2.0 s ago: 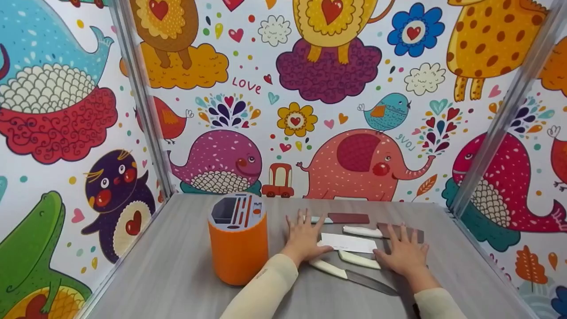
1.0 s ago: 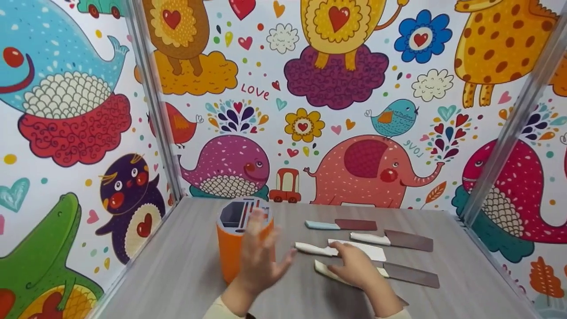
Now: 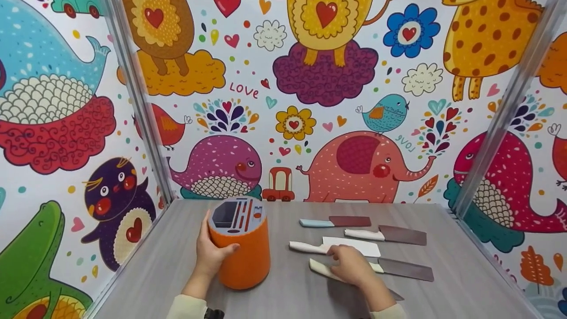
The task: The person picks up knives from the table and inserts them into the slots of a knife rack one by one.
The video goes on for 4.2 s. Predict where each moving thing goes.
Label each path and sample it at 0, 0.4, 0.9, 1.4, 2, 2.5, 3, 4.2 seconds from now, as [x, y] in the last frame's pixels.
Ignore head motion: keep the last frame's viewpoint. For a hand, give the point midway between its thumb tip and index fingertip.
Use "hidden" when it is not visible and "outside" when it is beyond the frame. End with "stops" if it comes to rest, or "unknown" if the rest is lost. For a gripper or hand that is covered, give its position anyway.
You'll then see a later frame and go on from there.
cream-handled pointed knife: [338, 277] [335, 273] [337, 272] [331, 268] [335, 242] [333, 242] [305, 248] [271, 253]
left hand: [225, 227] [227, 229] [228, 229] [228, 230] [227, 229] [226, 226] [234, 230] [291, 251]
right hand: [330, 267] [334, 275] [334, 276] [330, 274] [335, 244] [336, 240] [313, 251] [289, 261]

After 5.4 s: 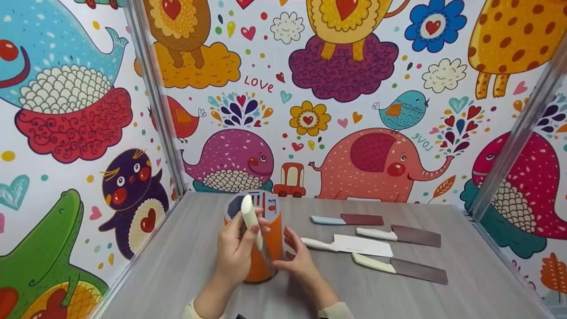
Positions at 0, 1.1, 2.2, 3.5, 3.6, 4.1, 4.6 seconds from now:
cream-handled pointed knife: [259, 243] [240, 175] [254, 193] stops
left hand: [260, 221] [239, 159] [258, 179] [241, 228] stops
right hand: [278, 247] [272, 244] [271, 245] [271, 243] [272, 243] [301, 234] [360, 244]

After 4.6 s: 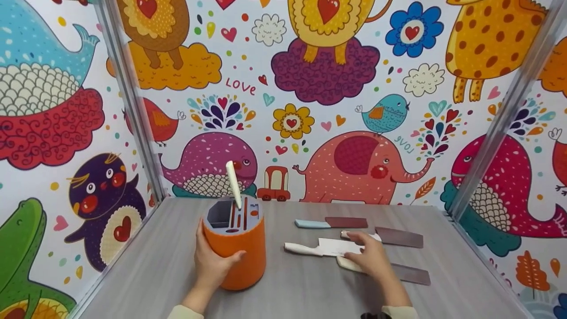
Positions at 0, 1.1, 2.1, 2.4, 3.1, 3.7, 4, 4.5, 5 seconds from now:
cream-handled gray-bladed cleaver: [392, 272] [387, 272] [359, 256] [353, 250] [335, 250] [307, 265] [290, 280] [286, 283] [286, 281]
left hand: [223, 236] [223, 236] [223, 236] [223, 236] [222, 235] [237, 244] [264, 244] [280, 251] [283, 255]
right hand: [345, 249] [357, 270] [348, 252] [342, 241] [330, 236] [301, 250] [284, 260] [279, 264] [278, 263]

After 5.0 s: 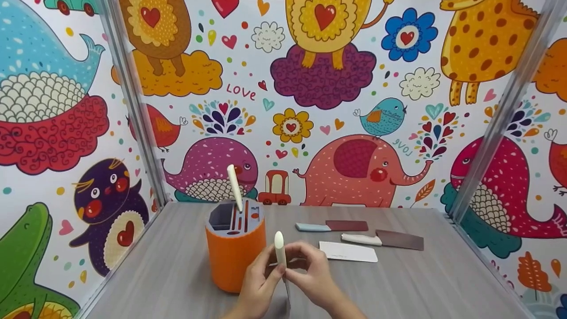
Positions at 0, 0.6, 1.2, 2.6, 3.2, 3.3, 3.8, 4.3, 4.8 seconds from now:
cream-handled gray-bladed cleaver: [283, 276] [279, 277] [269, 270] [216, 236] [210, 203] [212, 196] [215, 195] [224, 195] [231, 201]
left hand: [283, 256] [280, 255] [271, 248] [199, 214] [198, 183] [200, 178] [206, 175] [216, 180] [227, 189]
right hand: [278, 263] [274, 263] [285, 249] [257, 254] stops

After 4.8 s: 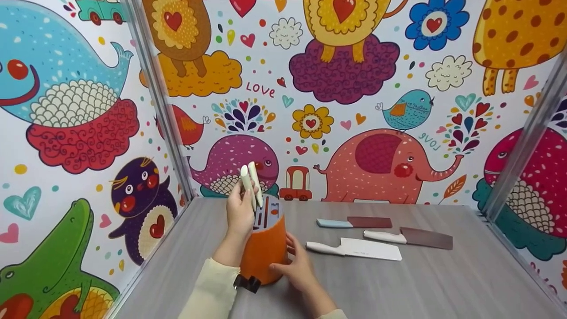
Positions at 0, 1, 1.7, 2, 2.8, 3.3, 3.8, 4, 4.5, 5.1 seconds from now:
all-white cleaver: [353, 248] [353, 248] [353, 248] [353, 248] [353, 248] [350, 248] [352, 250] [354, 253] [355, 252] [328, 242]
left hand: [248, 186] [241, 213] [235, 231] [242, 232] stops
right hand: [276, 250] [276, 251] [277, 252] [278, 253] [286, 258] [315, 255] [325, 259] [328, 261] [326, 260] [317, 239]

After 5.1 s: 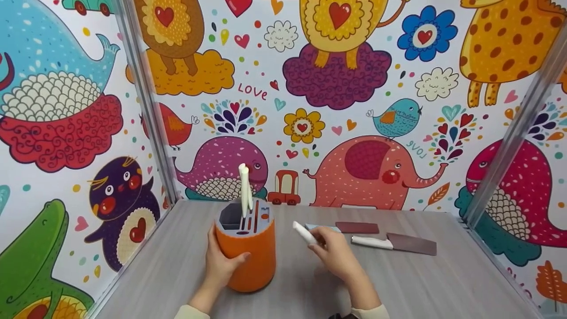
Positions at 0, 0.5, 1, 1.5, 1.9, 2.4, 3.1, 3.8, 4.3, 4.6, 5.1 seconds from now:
all-white cleaver: [319, 247] [328, 248] [320, 245] [310, 249] [292, 262] [274, 276] [272, 278] [260, 268] [243, 257] [236, 256] [226, 235]
left hand: [232, 237] [232, 237] [231, 235] [232, 230] [268, 245] [281, 254] [280, 254] [269, 245] [248, 235] [241, 235] [226, 216]
right hand: [308, 244] [317, 232] [318, 230] [307, 235] [288, 245] [271, 257] [270, 260] [284, 242] [273, 253] [267, 258] [267, 260]

